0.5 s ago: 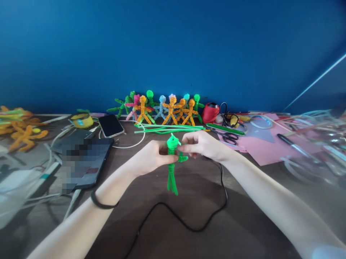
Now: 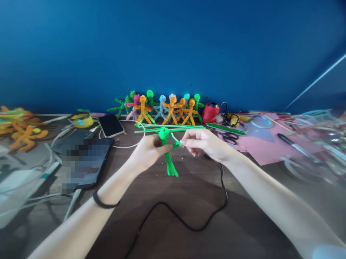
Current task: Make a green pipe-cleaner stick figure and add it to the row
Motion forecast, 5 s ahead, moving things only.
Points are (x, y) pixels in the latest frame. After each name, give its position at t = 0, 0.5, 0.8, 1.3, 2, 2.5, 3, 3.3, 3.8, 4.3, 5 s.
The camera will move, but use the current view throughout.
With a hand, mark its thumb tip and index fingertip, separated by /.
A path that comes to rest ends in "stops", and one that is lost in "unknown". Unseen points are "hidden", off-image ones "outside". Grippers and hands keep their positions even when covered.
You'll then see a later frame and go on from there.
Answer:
green pipe-cleaner stick figure: (167, 151) (167, 149) (167, 157) (166, 158) (166, 158) (165, 151) (165, 149) (166, 149) (166, 151) (167, 148) (170, 151)
left hand: (173, 146)/(168, 150) (173, 142)/(173, 143) (175, 150)/(174, 152) (174, 153)/(172, 155) (176, 157)/(175, 157) (173, 146)/(167, 150) (172, 143)/(168, 147) (174, 143)/(169, 148) (174, 145)/(171, 149) (171, 147)/(172, 145) (177, 148)/(174, 150)
right hand: (179, 144)/(185, 147) (174, 154)/(183, 152) (175, 159)/(179, 155) (181, 160)/(183, 162) (182, 154)/(180, 158) (179, 150)/(176, 149) (179, 143)/(175, 145) (176, 147)/(178, 145) (177, 148)/(175, 149) (177, 147)/(175, 148) (177, 150)/(178, 151)

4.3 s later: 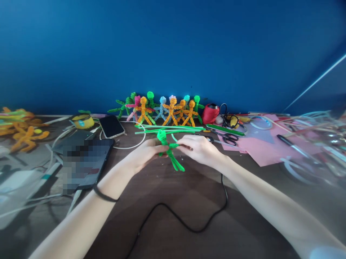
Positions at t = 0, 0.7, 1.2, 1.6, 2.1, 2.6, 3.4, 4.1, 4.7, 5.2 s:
green pipe-cleaner stick figure: (168, 149) (171, 152) (171, 148) (169, 150) (170, 150) (171, 151) (160, 143) (155, 139) (151, 138) (150, 139)
long green pipe cleaner: hidden hidden hidden hidden hidden hidden hidden (161, 127) (162, 116) (185, 154)
left hand: (172, 147)/(172, 146) (177, 149)/(175, 151) (176, 147)/(176, 148) (175, 144)/(173, 151) (176, 144)/(175, 151) (177, 151)/(175, 153) (163, 144)/(162, 141) (158, 144)/(159, 139) (154, 143)/(156, 140) (153, 145)/(155, 140)
right hand: (177, 148)/(176, 149) (178, 151)/(178, 152) (175, 143)/(178, 158) (175, 149)/(179, 153) (177, 148)/(175, 149) (176, 149)/(180, 155) (183, 134)/(185, 142) (178, 125)/(175, 126) (171, 119)/(170, 120) (185, 154)/(185, 156)

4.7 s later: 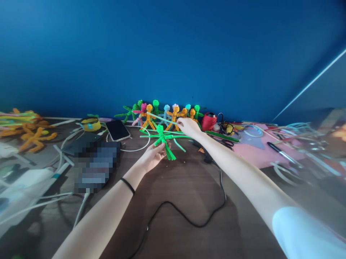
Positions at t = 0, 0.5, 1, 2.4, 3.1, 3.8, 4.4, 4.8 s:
green pipe-cleaner stick figure: (163, 140) (163, 141) (166, 140) (172, 139) (170, 140) (169, 139) (157, 138) (161, 139)
long green pipe cleaner: (170, 122) (191, 155) (180, 151) hidden hidden hidden (176, 154) (183, 157)
right hand: (178, 125)/(177, 126) (192, 154)/(191, 157) (170, 153)/(173, 154) (179, 149)/(170, 148) (174, 155)/(168, 146) (176, 154)/(169, 145) (181, 158)/(181, 158) (180, 157)/(182, 156)

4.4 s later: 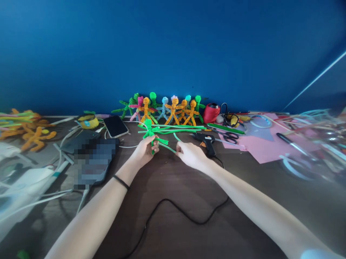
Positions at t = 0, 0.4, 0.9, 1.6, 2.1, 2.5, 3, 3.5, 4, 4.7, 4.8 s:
green pipe-cleaner stick figure: (151, 135) (155, 135) (161, 135) (171, 137) (172, 138) (173, 139) (173, 142) (172, 140) (170, 136) stops
long green pipe cleaner: (173, 150) (180, 154) (190, 151) (202, 154) (211, 157) (211, 158) (211, 158) hidden hidden hidden hidden
left hand: (156, 137)/(158, 138) (159, 140)/(163, 140) (166, 144)/(168, 140) (173, 146)/(175, 144) (175, 148)/(176, 146) (178, 151)/(179, 147) (180, 153)/(181, 152) (180, 151)/(180, 151) (180, 148)/(177, 149) (176, 146)/(175, 144) (176, 145)/(175, 145)
right hand: (179, 154)/(179, 154) (177, 154)/(179, 152) (178, 149)/(176, 150) (178, 142)/(177, 144) (179, 145)/(178, 145) (179, 147)/(178, 145) (179, 150)/(177, 148) (180, 146)/(180, 145) (179, 144)/(177, 145) stops

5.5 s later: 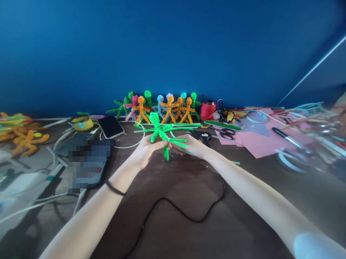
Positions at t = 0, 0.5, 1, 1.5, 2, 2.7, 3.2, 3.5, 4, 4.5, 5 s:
long green pipe cleaner: (204, 155) (208, 162) (209, 157) (206, 152) (206, 150) (197, 160) (203, 161) (204, 161) (202, 157) (203, 160) (205, 159)
left hand: (169, 142)/(169, 142) (165, 138)/(163, 140) (163, 142)/(162, 145) (165, 144)/(165, 146) (169, 143)/(169, 138) (168, 140)/(167, 138) (163, 138)/(162, 138) (163, 140)/(162, 141) (166, 141)/(165, 144) (169, 141)/(168, 140) (170, 143)/(167, 141)
right hand: (169, 143)/(171, 151) (164, 151)/(168, 157) (167, 151)/(168, 155) (169, 146)/(170, 152) (174, 137)/(178, 144) (169, 143)/(173, 153) (165, 149)/(167, 156) (167, 150)/(172, 157) (174, 139)/(176, 148) (174, 140)/(175, 144) (174, 138)/(179, 145)

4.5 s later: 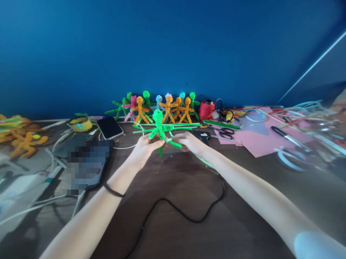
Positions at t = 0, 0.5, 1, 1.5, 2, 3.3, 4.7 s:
long green pipe cleaner: (201, 160) (203, 159) (203, 159) (203, 160) (202, 160) hidden (199, 166)
right hand: (172, 140)/(173, 144) (172, 138)/(177, 145) (164, 144)/(168, 156) (161, 152)/(167, 160) (171, 136)/(179, 145) (164, 146)/(167, 157) (169, 137)/(173, 147)

